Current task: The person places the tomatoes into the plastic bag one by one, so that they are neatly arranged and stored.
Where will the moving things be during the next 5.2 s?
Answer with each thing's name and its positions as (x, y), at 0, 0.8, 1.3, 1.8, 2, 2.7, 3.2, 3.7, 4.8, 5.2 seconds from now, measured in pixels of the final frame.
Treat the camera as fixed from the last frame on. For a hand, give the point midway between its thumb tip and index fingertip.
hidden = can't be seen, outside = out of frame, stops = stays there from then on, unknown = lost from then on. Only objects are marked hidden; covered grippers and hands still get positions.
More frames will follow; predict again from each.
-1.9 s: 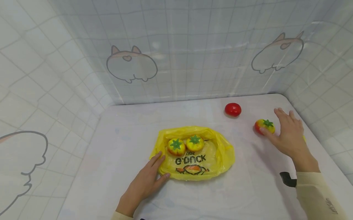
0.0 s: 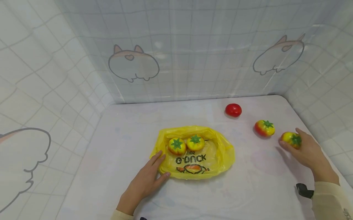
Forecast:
yellow-red tomato: (291, 140) (292, 141) (294, 136) (284, 128) (279, 128) (245, 133) (233, 134) (221, 139) (213, 144) (213, 145)
right hand: (288, 136) (289, 139) (290, 134) (279, 127) (273, 127) (238, 133) (227, 134) (215, 139) (206, 146) (205, 146)

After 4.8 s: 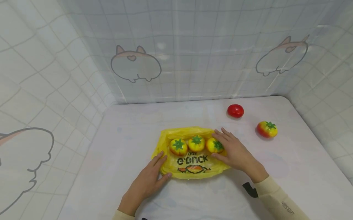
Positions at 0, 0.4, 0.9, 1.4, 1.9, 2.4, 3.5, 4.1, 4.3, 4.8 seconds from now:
right hand: (208, 147) (207, 147) (207, 147) (209, 143) (218, 135) (225, 131) (246, 124) (255, 123) (258, 122) (261, 122)

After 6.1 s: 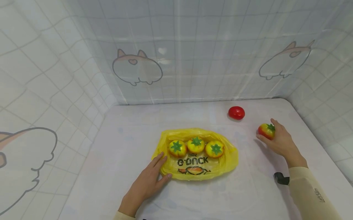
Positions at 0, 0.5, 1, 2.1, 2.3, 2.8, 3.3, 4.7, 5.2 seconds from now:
yellow-red tomato: (267, 131) (267, 131) (265, 129) (246, 125) (241, 126) (228, 131) (219, 134) (189, 157) (184, 162)
right hand: (262, 128) (263, 129) (261, 127) (242, 124) (236, 125) (222, 131) (214, 133) (182, 157) (176, 162)

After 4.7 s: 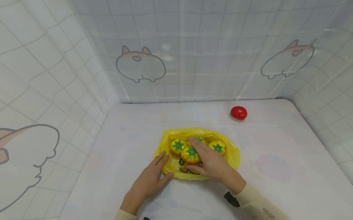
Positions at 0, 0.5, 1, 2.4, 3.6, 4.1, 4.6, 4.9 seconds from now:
yellow-red tomato: (191, 155) (186, 160) (185, 164) stops
right hand: (184, 155) (178, 160) (176, 163) (180, 160) (191, 144) (199, 137) (207, 131) (213, 126)

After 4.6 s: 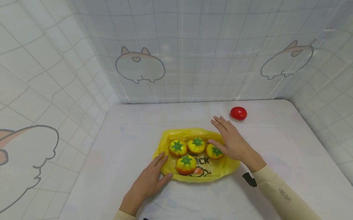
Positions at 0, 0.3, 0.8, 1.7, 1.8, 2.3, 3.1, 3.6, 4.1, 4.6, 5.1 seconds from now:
red-bottomed tomato: (239, 114) (239, 114) (239, 114) (238, 112) (238, 111) (240, 108) (243, 106) (246, 105) (243, 104) (235, 104) (225, 106)
right hand: (206, 132) (213, 126) (222, 120) (229, 117) (231, 116) (234, 110) (241, 105) (244, 105) (240, 102) (232, 103) (223, 106)

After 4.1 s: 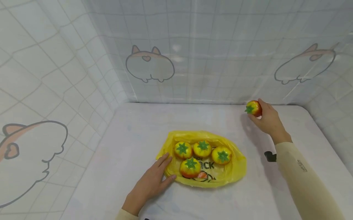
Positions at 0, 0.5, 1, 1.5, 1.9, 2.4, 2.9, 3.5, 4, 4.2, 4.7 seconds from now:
red-bottomed tomato: (254, 109) (245, 109) (235, 110) (226, 117) (219, 125) (212, 142) (209, 157) (211, 166) (213, 170) stops
right hand: (251, 107) (242, 107) (232, 110) (224, 118) (216, 125) (209, 143) (206, 157) (207, 166) (209, 170) stops

